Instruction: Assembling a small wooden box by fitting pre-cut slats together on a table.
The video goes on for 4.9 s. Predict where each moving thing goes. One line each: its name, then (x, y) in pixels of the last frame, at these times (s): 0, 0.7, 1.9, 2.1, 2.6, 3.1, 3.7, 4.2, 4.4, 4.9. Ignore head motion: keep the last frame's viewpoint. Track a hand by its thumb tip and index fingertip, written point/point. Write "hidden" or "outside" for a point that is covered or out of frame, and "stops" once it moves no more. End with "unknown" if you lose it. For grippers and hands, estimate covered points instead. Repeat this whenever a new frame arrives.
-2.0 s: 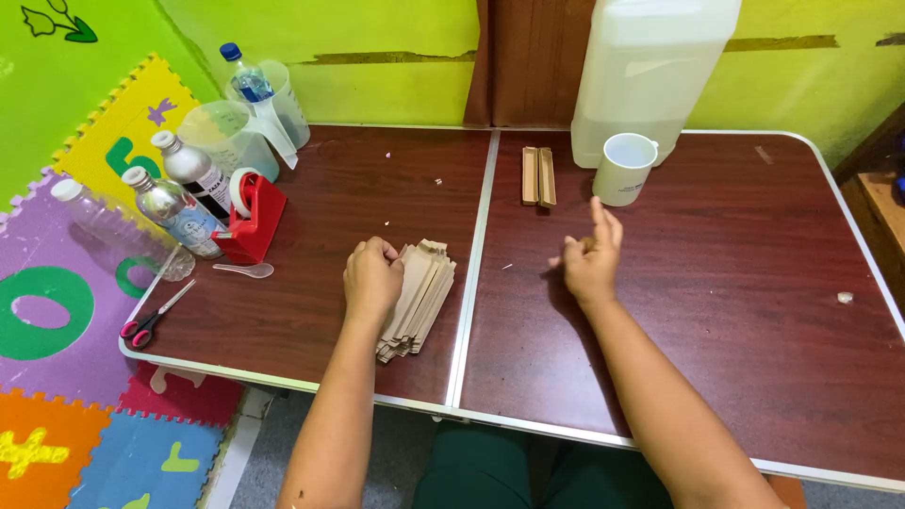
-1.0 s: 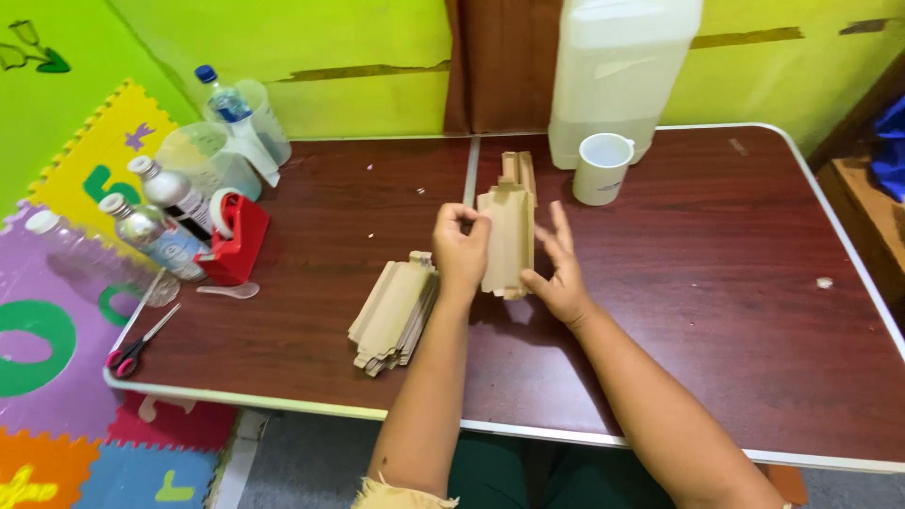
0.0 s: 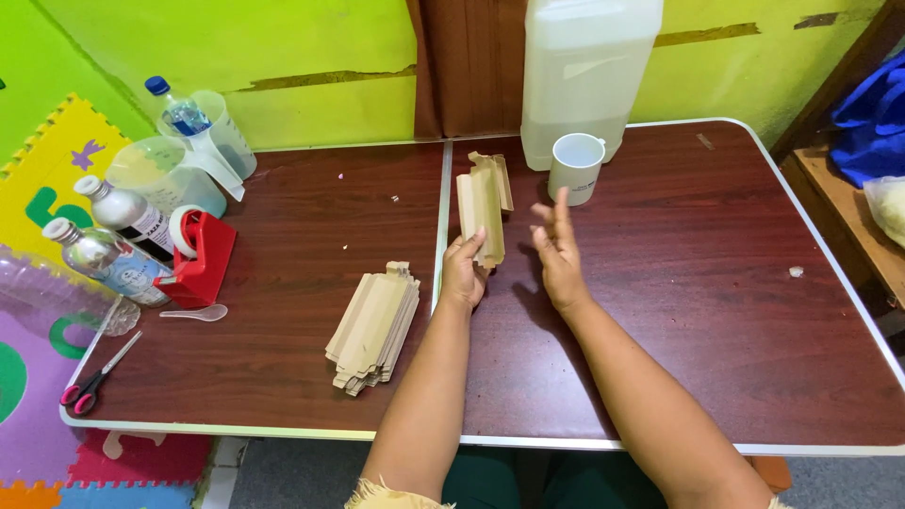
brown cardboard box blank: (482, 213) (499, 219) (513, 238) (514, 239) (515, 239) (509, 242) stops
left hand: (479, 234)/(478, 232) (502, 230)/(499, 232) (490, 225)/(507, 228) (508, 231)/(512, 232) (503, 231)/(508, 239) stops
right hand: (539, 227)/(565, 186) (561, 241)/(578, 201) (533, 235)/(528, 228) (528, 237)/(525, 229) (534, 232)/(530, 223) (519, 247)/(519, 228) (596, 213)/(552, 214) (582, 215)/(545, 223) (559, 212)/(534, 227) (556, 208)/(529, 226)

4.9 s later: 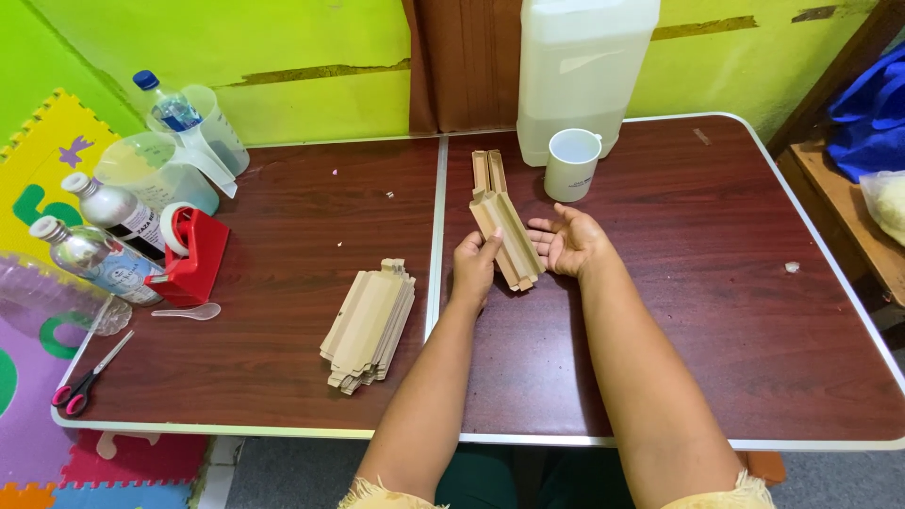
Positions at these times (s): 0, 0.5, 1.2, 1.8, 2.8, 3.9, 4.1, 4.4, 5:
right hand: (555, 203)/(528, 221) (555, 204)/(529, 221) (553, 211)/(533, 218) (596, 204)/(569, 213) (524, 252)/(553, 216) (532, 242)/(533, 221) (536, 237)/(536, 212) (520, 253)/(525, 237) (519, 255)/(520, 244)

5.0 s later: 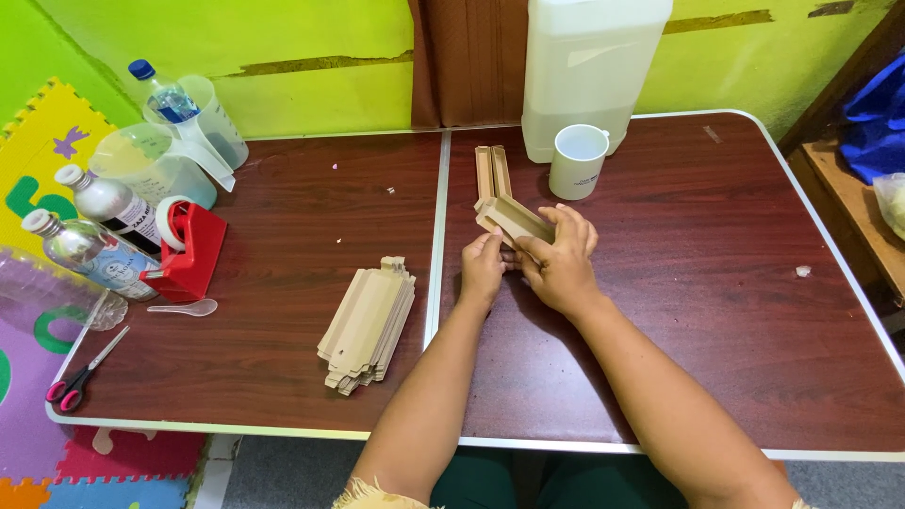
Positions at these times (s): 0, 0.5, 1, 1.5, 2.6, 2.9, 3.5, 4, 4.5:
brown cardboard box blank: (518, 228) (513, 227) (511, 226) (514, 233) (511, 235) (507, 240) stops
left hand: (508, 223)/(515, 241) (502, 229)/(507, 234) (498, 226)/(504, 229) (499, 229)/(435, 219) (530, 251)/(529, 247) (527, 254)/(525, 251) (520, 255)/(519, 254) stops
right hand: (519, 254)/(521, 244) (519, 256)/(524, 239) (528, 253)/(534, 242) (542, 250)/(547, 245) (536, 254)/(536, 245) (536, 258)/(534, 241) (535, 255)/(535, 252) stops

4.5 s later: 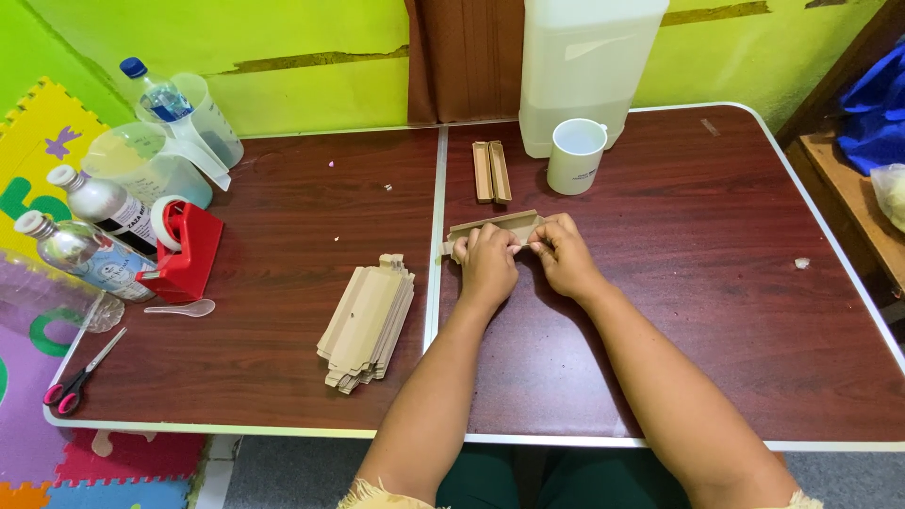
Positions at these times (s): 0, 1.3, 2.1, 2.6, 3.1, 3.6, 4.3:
brown cardboard box blank: (498, 233) (502, 230) (514, 239) (520, 242) (525, 243) stops
left hand: (515, 249)/(515, 249) (516, 247)/(521, 245) (529, 258)/(530, 257) (524, 259)/(524, 258) (528, 259)/(529, 257) (524, 260)/(525, 259) (524, 265)/(526, 265)

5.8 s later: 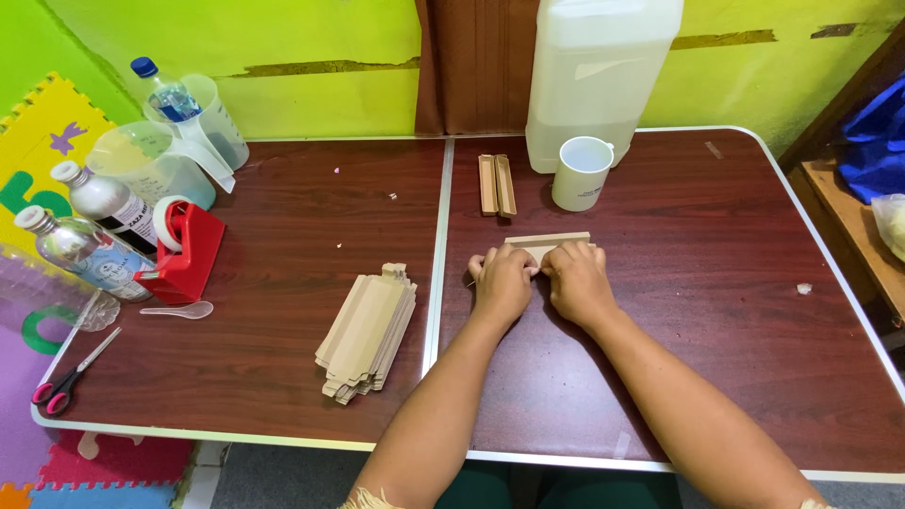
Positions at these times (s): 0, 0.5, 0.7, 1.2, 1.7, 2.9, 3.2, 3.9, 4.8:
brown cardboard box blank: (546, 250) (558, 250) (559, 252) (566, 255) (569, 255) (549, 246) (548, 235) (571, 228) (553, 250)
left hand: (532, 272)/(531, 270) (528, 271)/(528, 268) (530, 273)/(530, 272) (533, 273)/(532, 269) (532, 272)/(532, 271) (515, 264)/(514, 263) (516, 260)/(515, 258) (554, 270)/(551, 269) (523, 251)/(521, 251)
right hand: (548, 270)/(549, 271) (546, 272)/(548, 270) (548, 273)/(550, 271) (544, 272)/(547, 272) (543, 270)/(546, 272) (564, 252)/(577, 240) (587, 243)/(613, 224) (583, 241)/(624, 221) (560, 255)/(590, 204)

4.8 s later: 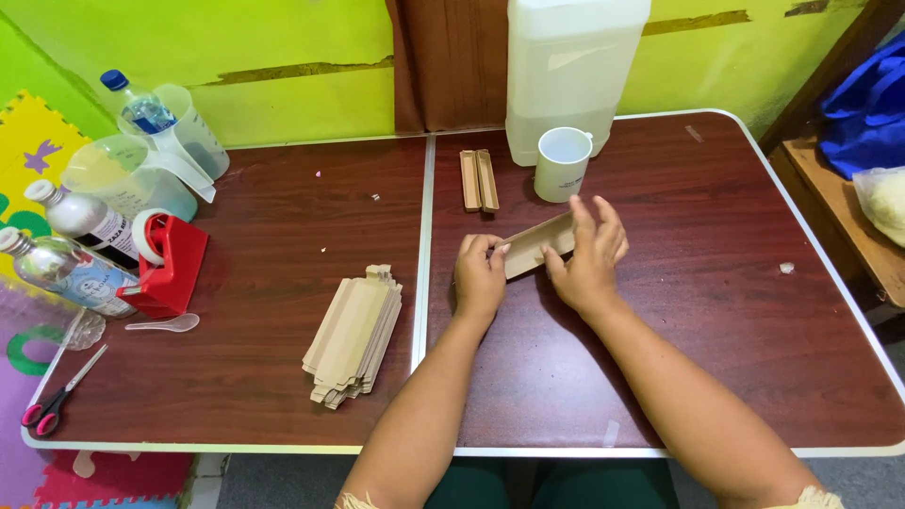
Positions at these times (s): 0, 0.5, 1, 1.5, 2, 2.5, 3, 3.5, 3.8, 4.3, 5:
brown cardboard box blank: (537, 246) (531, 270) (533, 272) (542, 276) (529, 273) (525, 281) stops
left hand: (508, 249)/(505, 248) (518, 258)/(512, 240) (522, 258)/(515, 256) (526, 262)/(521, 263) (517, 256)/(514, 258) (517, 263)/(517, 265) (514, 260)/(512, 259) (512, 269)/(521, 266) (500, 268)/(508, 264) (515, 274)/(517, 271) (510, 269)/(508, 269)
right hand: (545, 251)/(572, 198) (527, 259)/(526, 245) (530, 258)/(528, 250) (531, 257)/(533, 264) (537, 256)/(538, 257) (530, 263)/(531, 266) (535, 263)/(538, 260) (535, 266)/(539, 269) (537, 266)/(538, 263) (531, 271)/(535, 274) (533, 268)/(535, 263)

